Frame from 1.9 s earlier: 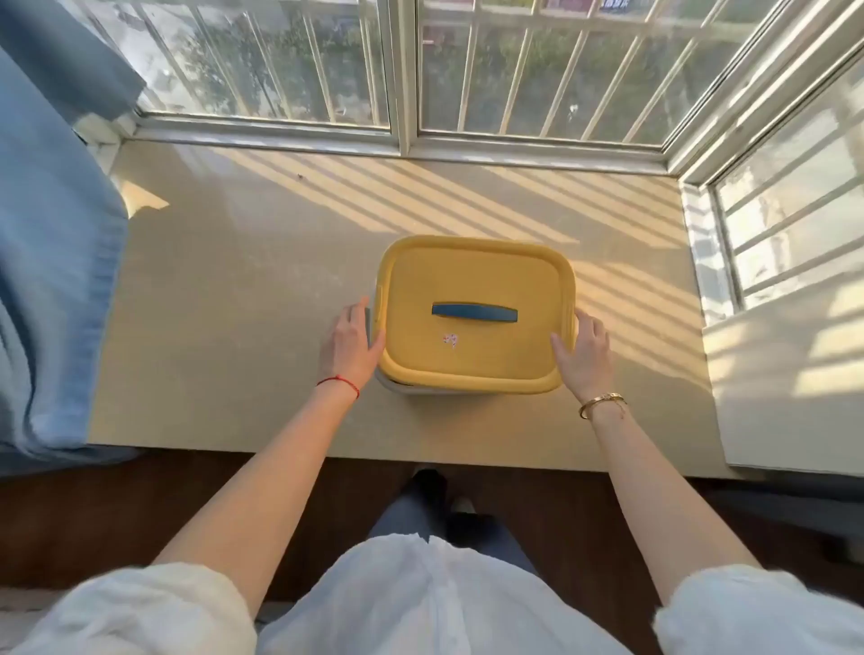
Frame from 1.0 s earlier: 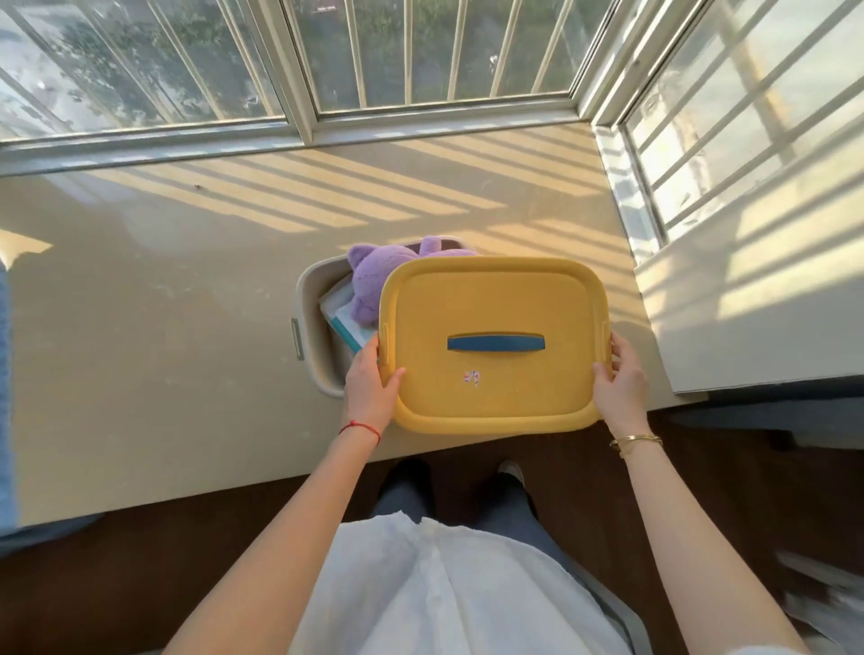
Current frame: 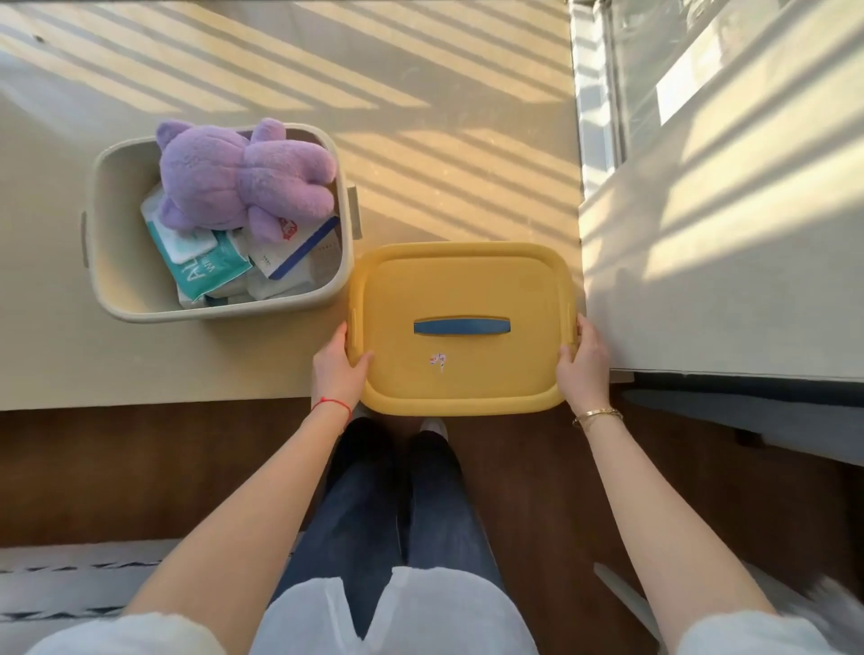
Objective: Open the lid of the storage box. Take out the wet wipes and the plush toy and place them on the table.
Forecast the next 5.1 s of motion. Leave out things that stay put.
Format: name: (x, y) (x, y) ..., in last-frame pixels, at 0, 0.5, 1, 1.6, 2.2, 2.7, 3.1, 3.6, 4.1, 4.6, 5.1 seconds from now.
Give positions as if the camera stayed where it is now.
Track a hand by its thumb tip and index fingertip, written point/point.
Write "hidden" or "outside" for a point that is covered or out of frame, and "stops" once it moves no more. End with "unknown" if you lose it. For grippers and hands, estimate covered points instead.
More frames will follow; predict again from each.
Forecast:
yellow lid with blue handle: (463, 328) (467, 303) (483, 309) stops
purple plush bear: (243, 180) (243, 180) (243, 180) (243, 180) (255, 172) (246, 128) (274, 173) (246, 174) (124, 164) outside outside
teal wet wipes pack: (193, 250) (193, 250) (193, 250) (193, 250) (193, 250) (195, 229) (196, 228) (185, 230) (11, 201) outside outside
left hand: (374, 352)/(348, 320) (387, 323)/(359, 300) (285, 333)/(270, 302) outside (20, 238)/(14, 206) (172, 243)/(141, 212) (193, 243)/(139, 199) (160, 239)/(113, 186) outside outside outside
right hand: (565, 345)/(579, 314) (557, 311)/(573, 283) (481, 276)/(491, 241) (224, 227)/(216, 154) (241, 198)/(232, 132) (197, 141)/(241, 119) (236, 158)/(280, 142) (216, 154)/(250, 128) (67, 132)/(109, 107) outside outside

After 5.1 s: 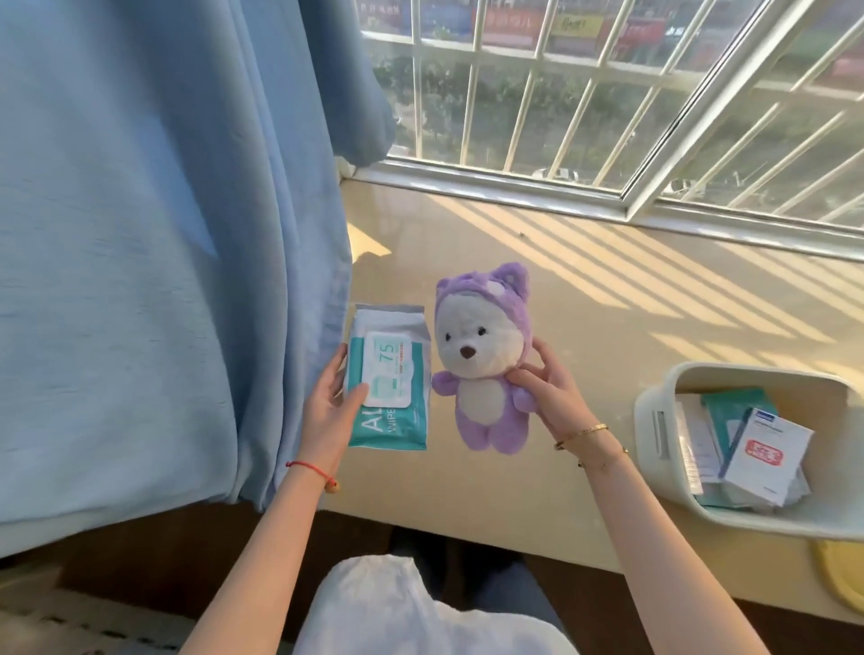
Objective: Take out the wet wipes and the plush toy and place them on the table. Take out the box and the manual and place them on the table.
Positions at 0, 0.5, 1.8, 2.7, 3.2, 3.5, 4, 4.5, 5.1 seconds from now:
purple plush bear: (486, 362) (467, 311) (477, 321) stops
teal wet wipes pack: (389, 377) (395, 306) (393, 315) stops
white and blue box with red stamp: (767, 456) (767, 456) (767, 456) (767, 456) (761, 457) (759, 449) (853, 461) (821, 466) (504, 430)
long white box: (689, 446) (689, 446) (689, 446) (689, 446) (692, 438) (679, 435) (770, 455) (705, 479) (407, 428)
left hand: (367, 384)/(346, 345) (380, 309)/(369, 284) (395, 365)/(398, 343) (761, 486)/(752, 454) (719, 466)/(691, 425) (701, 471)/(679, 414) (776, 476)/(748, 413) (720, 517)/(668, 462) (397, 455)/(379, 411)
right hand: (506, 371)/(510, 339) (481, 306)/(478, 302) (582, 404)/(589, 377) outside (773, 461)/(796, 437) (769, 452)/(786, 442) outside (857, 460)/(842, 430) (522, 424)/(529, 409)

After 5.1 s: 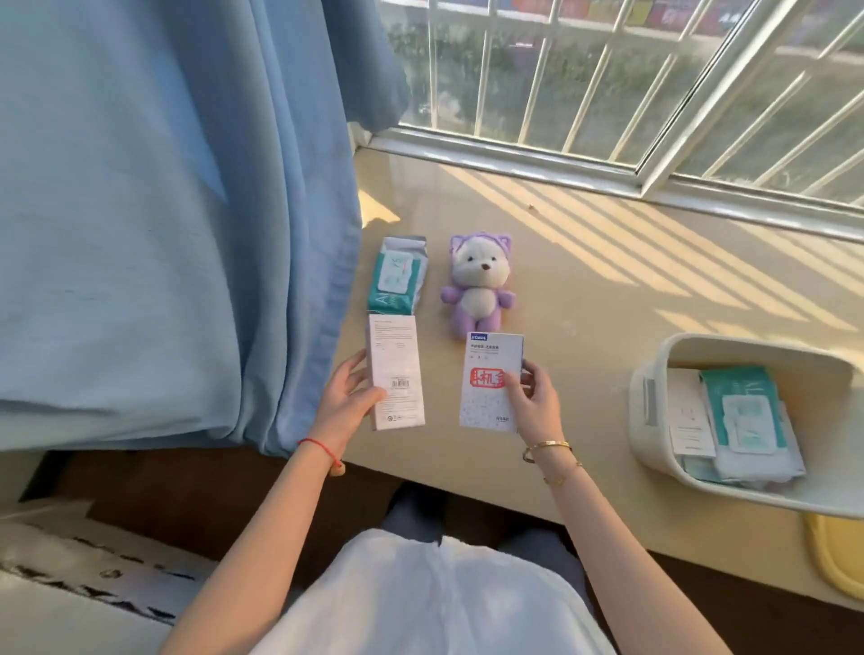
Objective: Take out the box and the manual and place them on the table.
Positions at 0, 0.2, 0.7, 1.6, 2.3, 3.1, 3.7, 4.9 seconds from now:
teal wet wipes pack: (749, 421) (749, 421) (749, 421) (749, 421) (749, 421) (746, 422) (818, 419) (492, 341)
white and blue box with red stamp: (490, 381) (451, 375) (433, 383) stops
long white box: (396, 371) (377, 364) (379, 373) stops
long white box: (689, 412) (689, 412) (689, 412) (689, 412) (689, 412) (686, 412) (729, 412) (377, 367)
left hand: (383, 393)/(370, 354) (362, 381)/(354, 350) (366, 381)/(360, 357) (400, 358)/(401, 336) (724, 425)/(716, 396) (702, 436)/(667, 403) (741, 440)/(701, 394) (381, 393)/(353, 356)
right hand: (507, 374)/(516, 363) (463, 367)/(475, 359) (441, 376)/(454, 371) (558, 408)/(570, 385) (831, 459)/(844, 433) (754, 433)/(768, 420) (836, 429)/(840, 419) (496, 341)/(511, 339)

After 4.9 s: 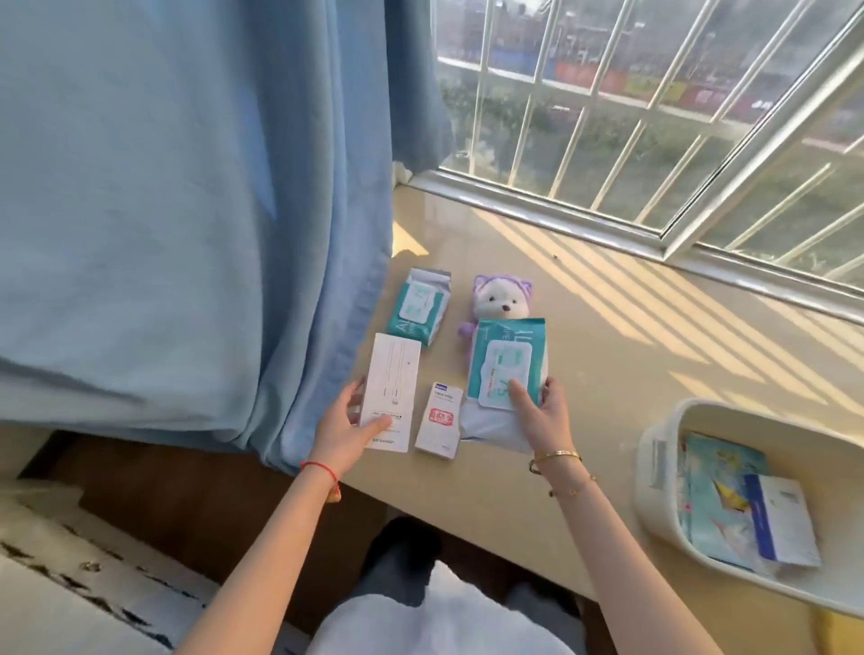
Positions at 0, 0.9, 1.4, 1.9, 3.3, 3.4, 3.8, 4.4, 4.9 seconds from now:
teal wet wipes pack: (505, 381) (416, 293) stops
white and blue box: (782, 520) (782, 520) (782, 520) (782, 520) (778, 520) (770, 518) (756, 518) (841, 512) outside
printed card packet with red edge: (747, 543) (747, 543) (747, 543) (747, 543) (747, 543) (747, 543) (747, 543) (747, 543) (764, 535)
left hand: (391, 417)/(369, 377) (377, 393)/(365, 370) (361, 370)/(357, 347) (376, 377)/(384, 352) (743, 500)/(736, 472) (734, 499)/(722, 471) (722, 509)/(710, 481) (759, 541)/(747, 508) (759, 545)/(747, 502)
right hand: (509, 382)/(524, 381) (414, 293)/(433, 299) (449, 348)/(457, 335) (514, 438)/(526, 418) (814, 533)/(834, 506) (798, 527)/(823, 502) (763, 521)/(798, 502) outside outside

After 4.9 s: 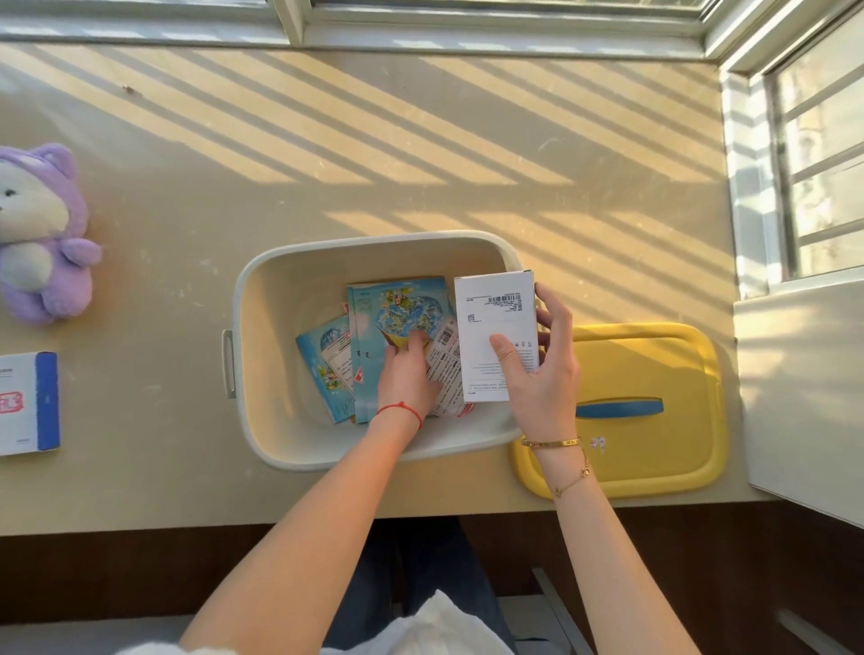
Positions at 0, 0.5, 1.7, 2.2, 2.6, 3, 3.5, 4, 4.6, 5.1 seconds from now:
white and blue box: (498, 336) (496, 337) (335, 380) (35, 406) outside outside stops
printed card packet with red edge: (447, 367) (430, 368) (106, 441) outside outside outside outside (135, 397) (148, 402) (148, 402)
left hand: (438, 382)/(423, 339) (414, 379)/(386, 345) (82, 496)/(5, 449) outside outside outside outside (98, 423)/(90, 390) outside outside
right hand: (498, 333)/(538, 290) (497, 335)/(535, 290) (298, 402)/(345, 335) outside/(9, 373) outside outside (17, 411)/(39, 386) (165, 441)/(175, 411) (135, 490)/(149, 453) (303, 489)/(320, 451)

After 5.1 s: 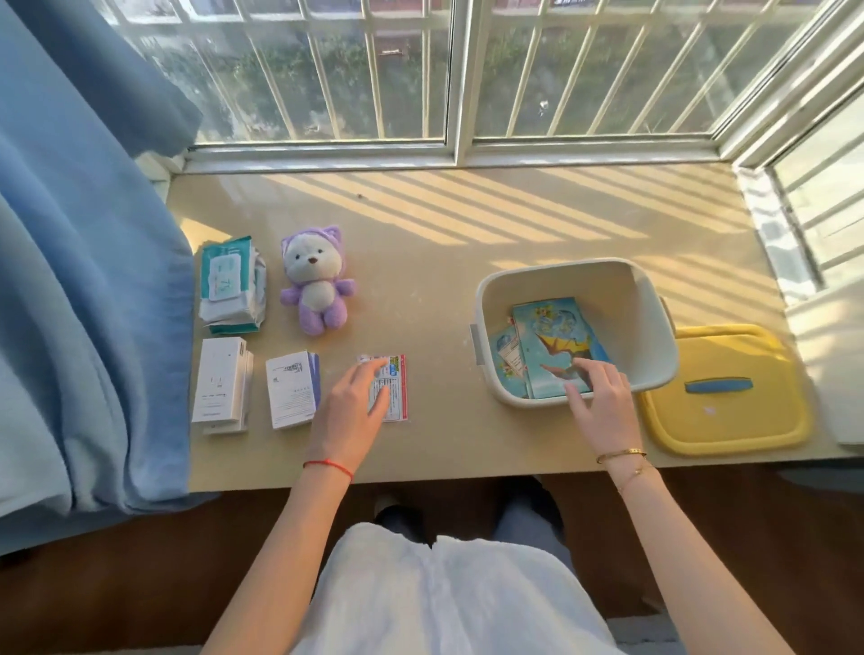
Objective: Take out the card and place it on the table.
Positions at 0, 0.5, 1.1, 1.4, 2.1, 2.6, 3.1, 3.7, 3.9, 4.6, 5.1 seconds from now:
printed card packet with red edge: hidden hidden hidden (534, 361) (537, 349) (537, 328) (524, 339) (366, 369) (359, 367) (379, 376) (367, 367)
blue dinosaur booklet: (555, 347) (555, 347) (552, 347) (568, 341) (591, 321) (609, 320) (607, 319) (442, 314) (412, 290) (406, 285) (397, 278)
left hand: (385, 386)/(384, 360) (520, 334)/(513, 311) (520, 347)/(510, 330) (523, 353)/(509, 335) (524, 350)/(512, 330) (515, 331)/(515, 329) (500, 363)/(479, 335) (344, 389)/(330, 353) (334, 384)/(326, 350) (360, 388)/(354, 369) (337, 371)/(333, 355)
right hand: (570, 387)/(576, 365) (606, 343)/(611, 324) (569, 352)/(583, 325) (590, 342)/(597, 326) (612, 324)/(614, 307) (631, 324)/(636, 306) (630, 319)/(635, 294) (468, 312)/(475, 291) (435, 291)/(444, 274) (427, 284)/(436, 272) (424, 304)/(427, 286)

